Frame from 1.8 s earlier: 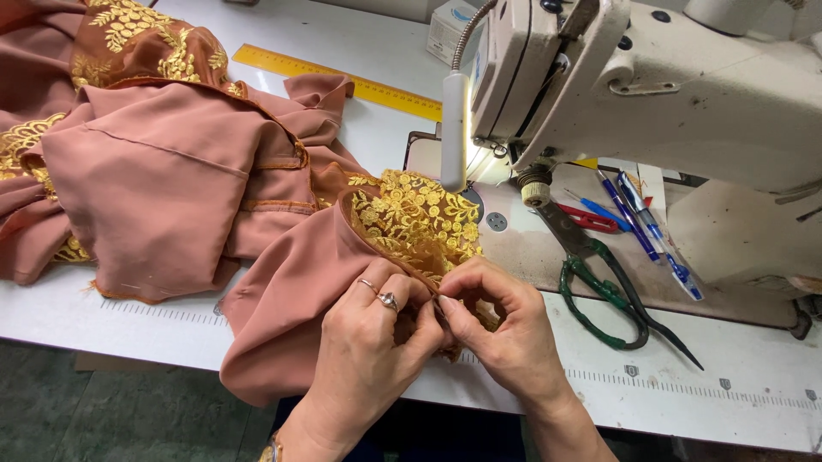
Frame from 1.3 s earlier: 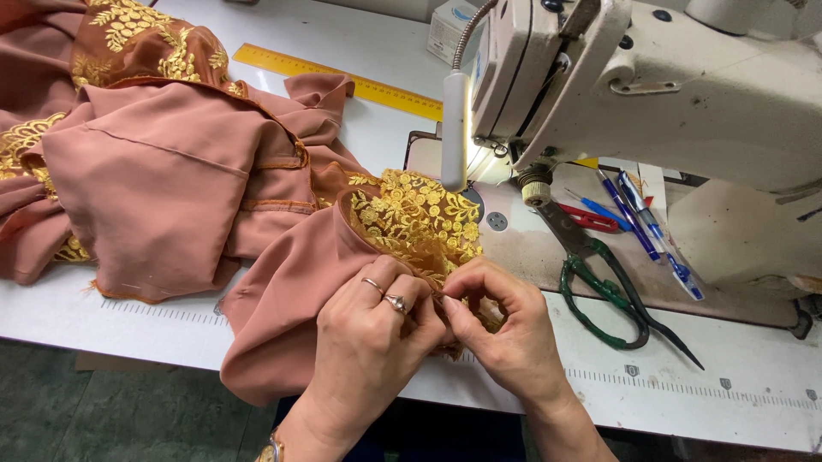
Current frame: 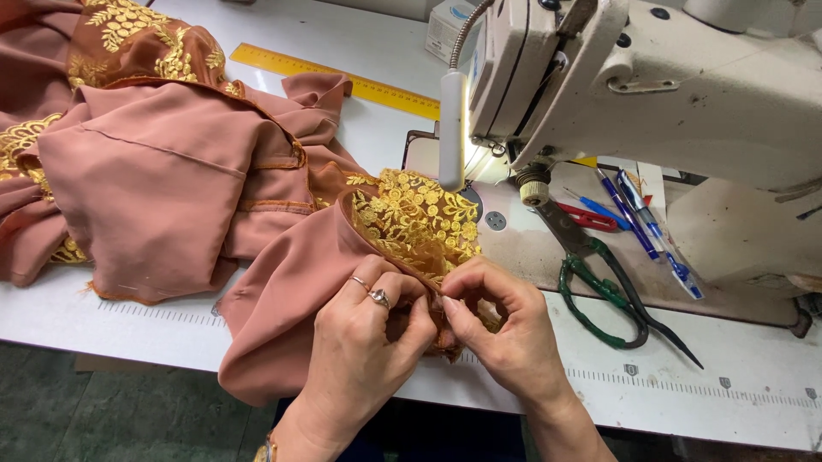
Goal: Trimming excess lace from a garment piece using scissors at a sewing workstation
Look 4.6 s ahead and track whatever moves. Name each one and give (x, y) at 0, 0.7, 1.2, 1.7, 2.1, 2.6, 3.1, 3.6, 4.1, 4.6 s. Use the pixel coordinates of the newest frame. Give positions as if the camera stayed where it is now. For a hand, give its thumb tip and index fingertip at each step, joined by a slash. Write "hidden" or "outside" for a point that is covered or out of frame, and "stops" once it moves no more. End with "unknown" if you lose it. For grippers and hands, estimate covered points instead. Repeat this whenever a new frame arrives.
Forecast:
right hand: (445, 299)/(445, 303) (444, 305)/(442, 302) (444, 300)/(445, 298) (437, 294)/(440, 299) (430, 296)/(438, 303) (434, 292)/(436, 294) (432, 297)/(436, 300) (430, 291)/(433, 296) stops

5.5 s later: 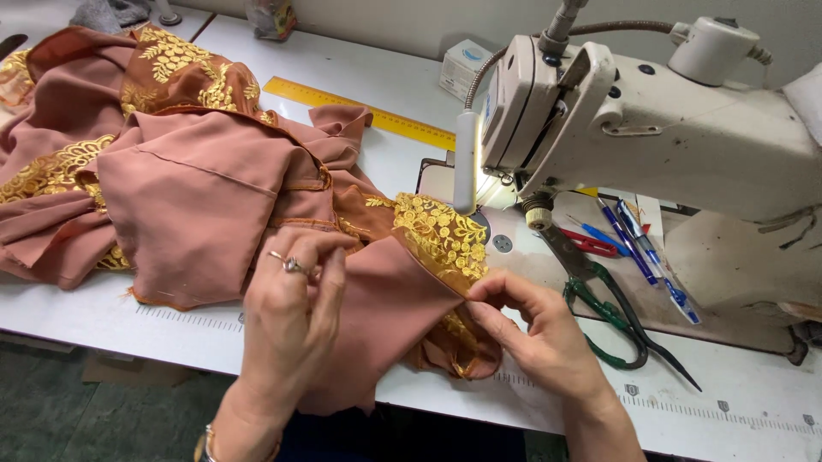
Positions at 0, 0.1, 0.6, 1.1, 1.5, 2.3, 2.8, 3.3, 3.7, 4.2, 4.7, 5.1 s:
pink garment with gold lace: (271, 221) (271, 222) (276, 222) (277, 224) (271, 224) (243, 228) (249, 223) (259, 217) (260, 217) (252, 221) (260, 221) (271, 219)
left hand: (337, 252)/(353, 246) (337, 238)/(359, 224) (430, 284)/(434, 288) (430, 306)/(423, 294) (347, 293)/(345, 269) (234, 181)/(225, 168) (374, 272)/(395, 252) (424, 304)/(439, 286) (411, 323)/(403, 307) (305, 418)/(259, 396) unknown
right hand: (475, 306)/(472, 307) (490, 317)/(488, 318) (617, 367)/(610, 370) (583, 363)/(581, 360) (543, 360)/(532, 355) (422, 318)/(419, 314) (438, 325)/(433, 319) (529, 350)/(510, 336) (556, 329)/(544, 313) (463, 363)/(463, 372) (439, 378)/(443, 387) (487, 347)/(491, 345)

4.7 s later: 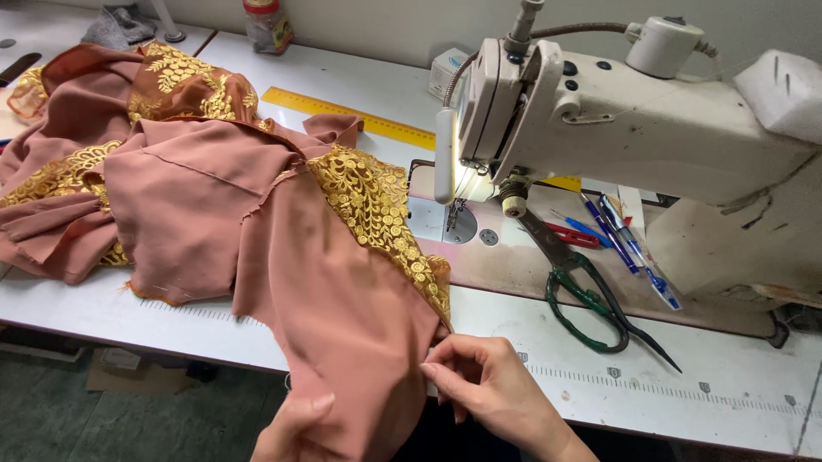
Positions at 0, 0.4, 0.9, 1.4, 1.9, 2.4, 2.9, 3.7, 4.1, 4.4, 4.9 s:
pink garment with gold lace: (250, 222) (260, 219) (265, 218) (269, 217) (276, 222) (281, 223) (281, 223) (281, 219) (278, 215) (278, 216) (288, 215)
large green-handled scissors: (570, 267) (570, 267) (570, 267) (570, 267) (570, 267) (579, 277) (594, 309) (596, 406) (592, 398) (589, 392) (600, 388)
right hand: (424, 370)/(427, 379) (469, 339)/(473, 337) (461, 328)/(460, 327) (450, 260)/(432, 297) (506, 283)/(531, 287) (600, 316)/(599, 276) (639, 366)/(607, 291) (612, 431)/(587, 433) (621, 438)/(589, 445) (618, 425)/(591, 438) (620, 416)/(595, 428)

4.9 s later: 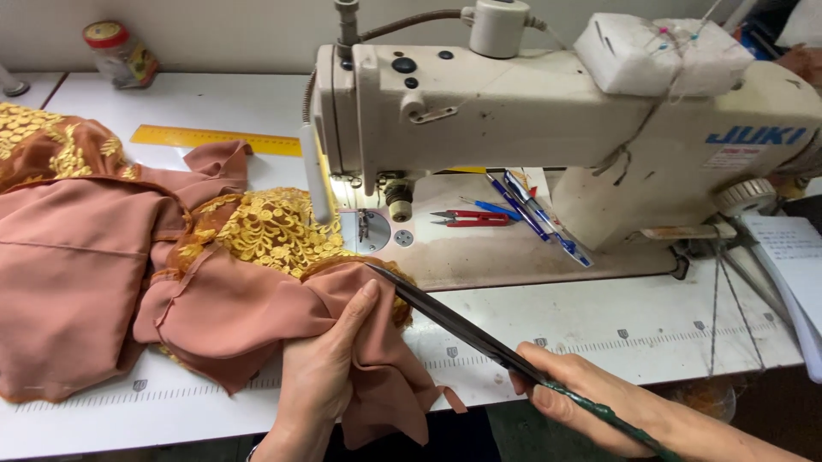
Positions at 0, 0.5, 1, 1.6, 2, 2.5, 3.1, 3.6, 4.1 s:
left hand: (371, 286)/(362, 274) (367, 291)/(353, 278) (364, 294)/(359, 283) (366, 296)/(366, 289) (368, 301)/(362, 294) (375, 305)/(363, 289) (367, 309)/(359, 297) (338, 307)/(340, 289) (356, 297)/(338, 289)
right hand: (534, 389)/(525, 401) (542, 395)/(505, 401) (548, 403)/(517, 408) (546, 395)/(541, 411) (545, 394)/(543, 410) (538, 390)/(529, 407) (537, 385)/(524, 408) (533, 393)/(533, 412) (534, 392)/(533, 409)

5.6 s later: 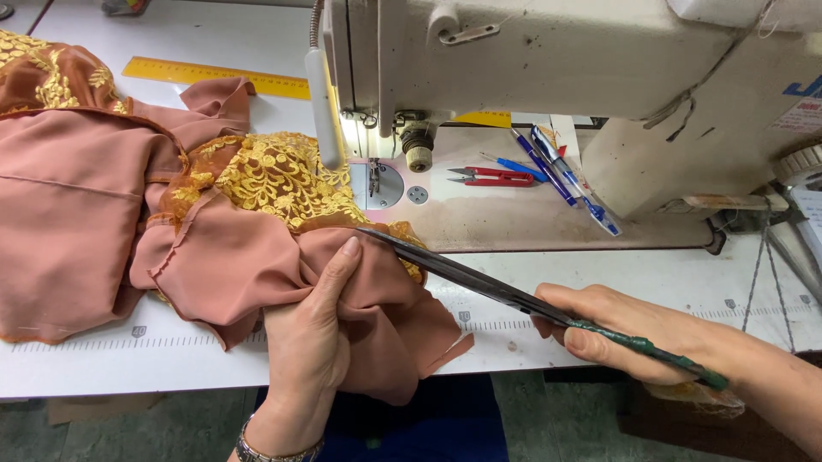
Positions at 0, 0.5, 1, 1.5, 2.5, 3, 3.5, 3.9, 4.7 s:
pink garment with gold lace: (154, 223) (170, 214) (168, 212) (163, 212) stops
left hand: (350, 245)/(339, 237) (352, 244)/(340, 236) (350, 245)/(337, 237) (352, 246)/(336, 240) (363, 248)/(344, 242) (367, 251)/(346, 241) (375, 257)/(356, 253) (353, 251)/(330, 233) (355, 257)/(333, 239)
right hand: (569, 337)/(554, 347) (573, 335)/(552, 349) (564, 337)/(553, 345) (560, 336)/(554, 346) (553, 334)/(545, 342) (550, 335)/(553, 348) (557, 336)/(545, 347) stops

